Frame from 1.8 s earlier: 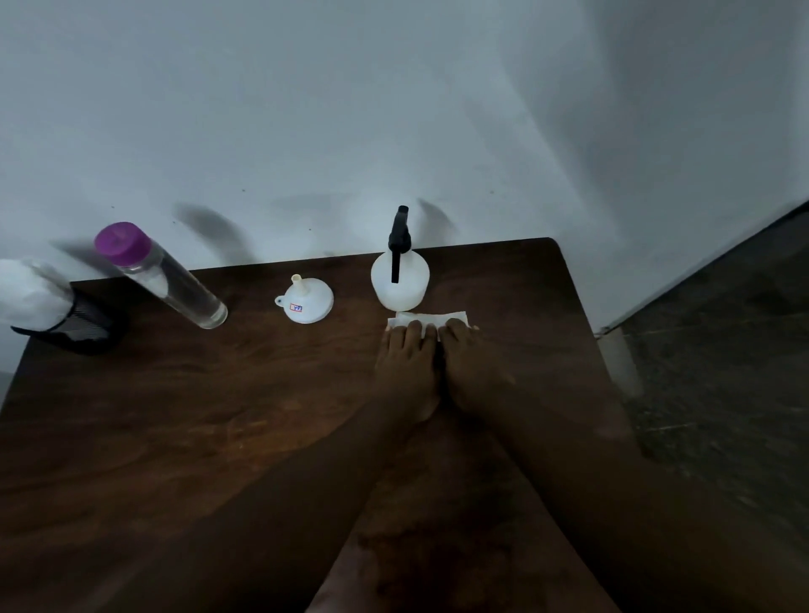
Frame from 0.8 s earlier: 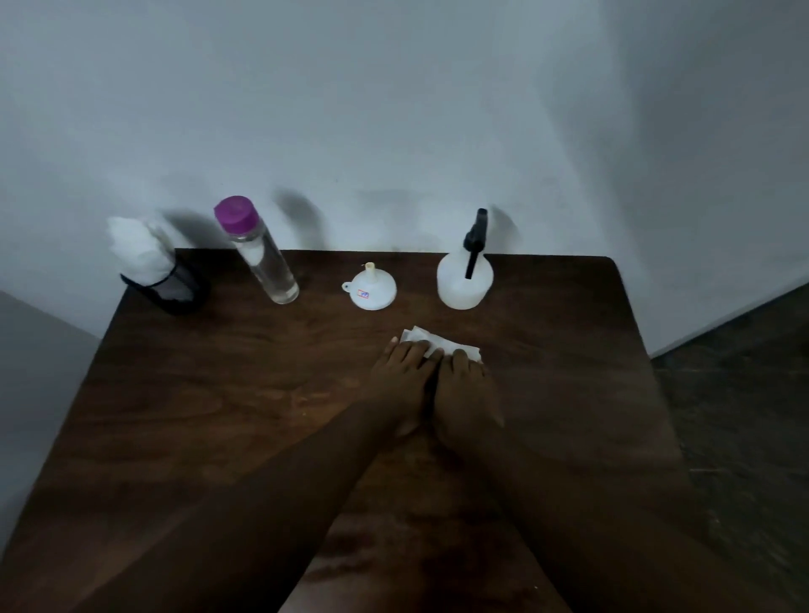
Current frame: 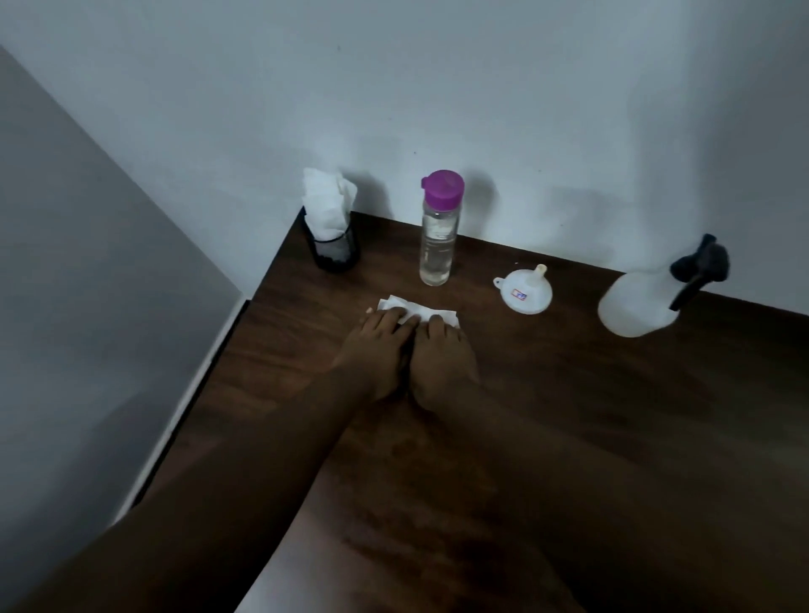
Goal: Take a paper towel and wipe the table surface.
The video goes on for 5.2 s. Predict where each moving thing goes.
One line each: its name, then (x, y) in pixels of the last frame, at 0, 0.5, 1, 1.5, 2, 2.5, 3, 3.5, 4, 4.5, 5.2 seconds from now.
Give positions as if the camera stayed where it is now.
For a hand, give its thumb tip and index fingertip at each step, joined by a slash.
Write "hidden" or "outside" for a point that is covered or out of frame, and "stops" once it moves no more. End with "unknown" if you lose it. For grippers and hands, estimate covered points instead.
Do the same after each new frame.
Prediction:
folded white paper towel: (418, 313) (363, 326) (408, 350) (506, 366) (616, 380) (688, 403) (680, 425) (600, 410) (498, 365) (392, 332) (358, 355)
left hand: (413, 360)/(417, 310) (370, 364)/(365, 332) (426, 388)/(411, 355) (527, 415)/(504, 382) (645, 426)/(619, 382) (701, 457)/(685, 405) (674, 467)/(678, 424) (579, 450)/(595, 408) (476, 413)/(494, 363) (384, 373)/(390, 330) (381, 396)/(362, 358)
right hand: (408, 366)/(421, 320) (370, 372)/(369, 328) (423, 388)/(415, 351) (526, 412)/(516, 370) (640, 435)/(622, 403) (684, 466)/(691, 409) (654, 484)/(672, 429) (564, 468)/(588, 417) (468, 421)/(488, 371) (377, 395)/(389, 333) (375, 399)/(364, 353)

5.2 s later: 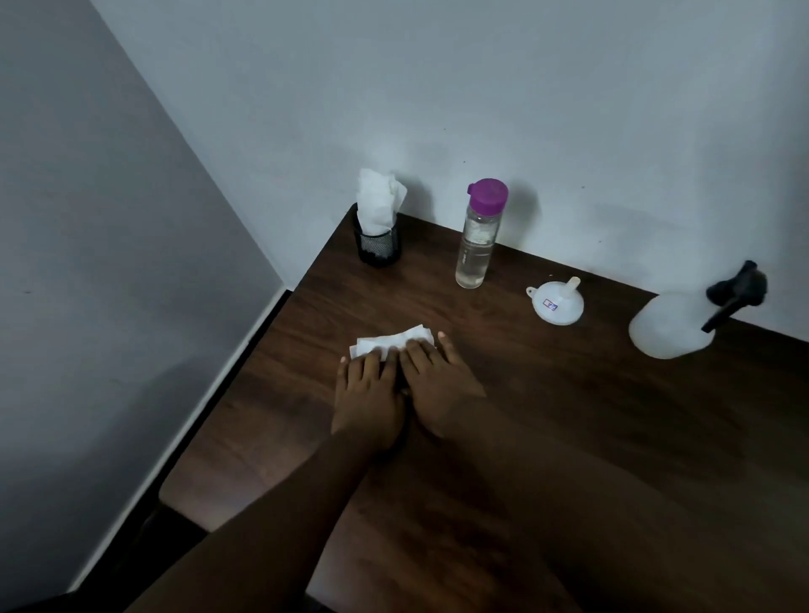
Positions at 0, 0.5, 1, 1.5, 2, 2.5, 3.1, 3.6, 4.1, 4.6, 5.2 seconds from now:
folded white paper towel: (392, 343) (455, 376) (562, 410) (669, 444) (726, 480) (692, 486) (573, 433) (468, 380) (368, 349) (365, 374) (445, 431)
left hand: (409, 383)/(395, 346) (490, 424)/(460, 381) (613, 473)/(565, 419) (731, 526)/(674, 456) (763, 570)/(731, 489) (663, 551)/(683, 488) (534, 473)/(564, 432) (437, 434)/(465, 381) (355, 400)/(365, 354) (388, 424)/(371, 378) (486, 495)/(450, 435)
right hand: (404, 385)/(397, 342) (480, 418)/(466, 376) (593, 462)/(572, 416) (695, 517)/(680, 475) (718, 567)/(718, 502) (636, 544)/(677, 486) (526, 492)/(554, 435) (426, 442)/(451, 382) (355, 404)/(370, 354) (380, 427)/(376, 376) (479, 490)/(457, 430)

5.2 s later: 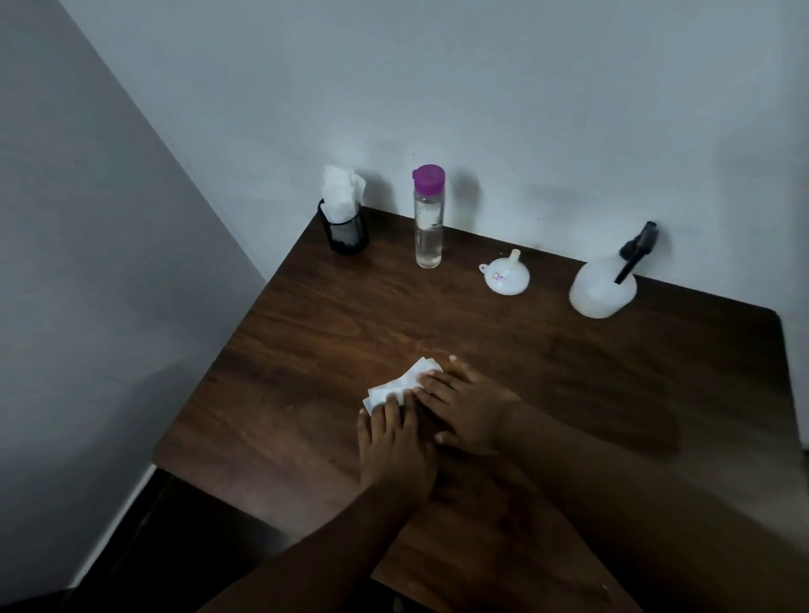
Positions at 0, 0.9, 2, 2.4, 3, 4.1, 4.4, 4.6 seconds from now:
folded white paper towel: (402, 384) (561, 421) (604, 459) (524, 435) (412, 382) (310, 361) (327, 383) (347, 398)
left hand: (435, 431)/(409, 390) (614, 484)/(568, 430) (580, 515)/(602, 463) (490, 491)/(522, 437) (378, 435)/(413, 388) (322, 411)/(316, 379) (350, 429)/(335, 389) (379, 441)/(358, 400)
right hand: (433, 432)/(415, 384) (593, 481)/(575, 428) (564, 543)/(581, 479) (470, 481)/(484, 430) (360, 428)/(372, 381) (319, 411)/(316, 363) (351, 432)/(340, 384) (374, 445)/(359, 399)

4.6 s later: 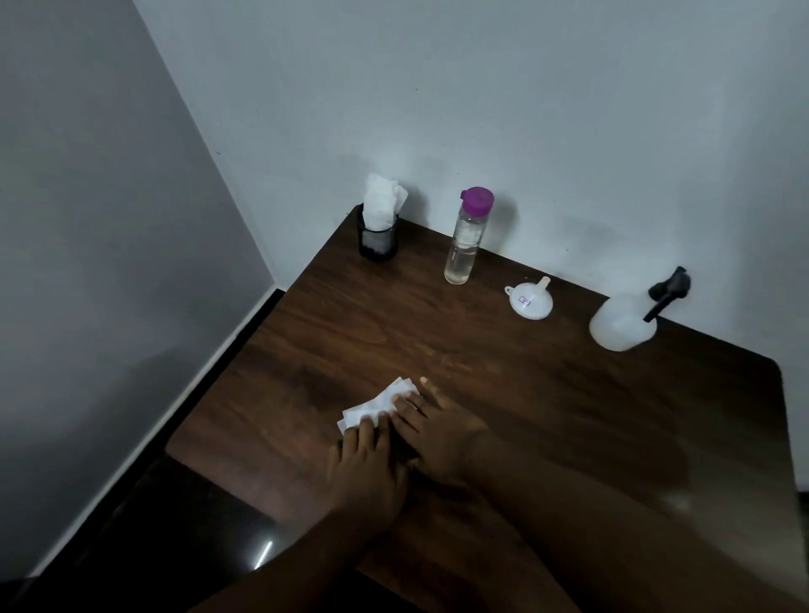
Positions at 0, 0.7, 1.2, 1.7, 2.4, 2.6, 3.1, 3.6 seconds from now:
folded white paper towel: (377, 406) (483, 459) (580, 487) (640, 514) (517, 477) (466, 438) (373, 401) (399, 437)
left hand: (408, 452)/(386, 408) (529, 537)/(489, 496) (641, 580)/(590, 525) (646, 585)/(641, 520) (471, 511)/(508, 480) (424, 472)/(460, 446) (353, 448)/(368, 413) (414, 497)/(403, 452)
right hand: (401, 455)/(388, 407) (520, 506)/(493, 460) (624, 536)/(592, 486) (641, 577)/(632, 519) (479, 528)/(492, 491) (426, 488)/(439, 454) (354, 449)/(362, 408) (415, 484)/(405, 441)

